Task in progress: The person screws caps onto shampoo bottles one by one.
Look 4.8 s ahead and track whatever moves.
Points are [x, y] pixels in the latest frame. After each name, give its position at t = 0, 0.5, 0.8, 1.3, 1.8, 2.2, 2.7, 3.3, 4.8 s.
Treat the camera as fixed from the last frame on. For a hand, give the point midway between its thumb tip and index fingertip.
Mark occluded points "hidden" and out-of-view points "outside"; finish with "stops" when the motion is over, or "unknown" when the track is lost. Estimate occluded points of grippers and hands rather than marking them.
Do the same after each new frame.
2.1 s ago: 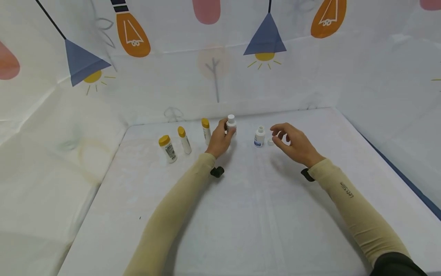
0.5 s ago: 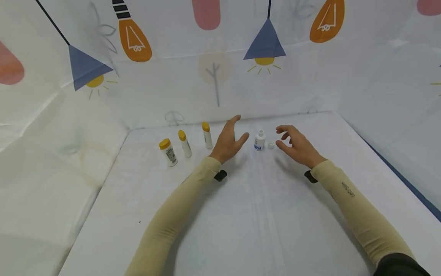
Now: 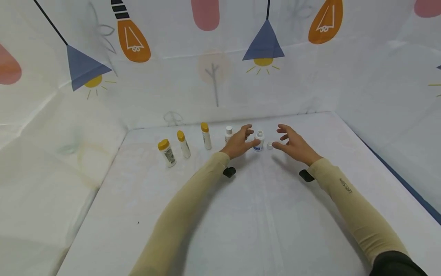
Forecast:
white bottle with blue label: [259, 141] [259, 141] [259, 141] [258, 141] [256, 141] [251, 143] [242, 141] [243, 140] [247, 145]
small white bottle cap: [269, 146] [269, 146] [269, 146] [270, 144] [272, 141] [277, 137] [272, 135] [267, 132] [259, 141]
left hand: [258, 133] [263, 137] [263, 137] [263, 138] [260, 138] [256, 140] [248, 137] [249, 139] [253, 144]
right hand: [278, 134] [275, 139] [272, 143] [271, 145] [274, 142] [278, 138] [273, 136] [269, 133] [262, 141]

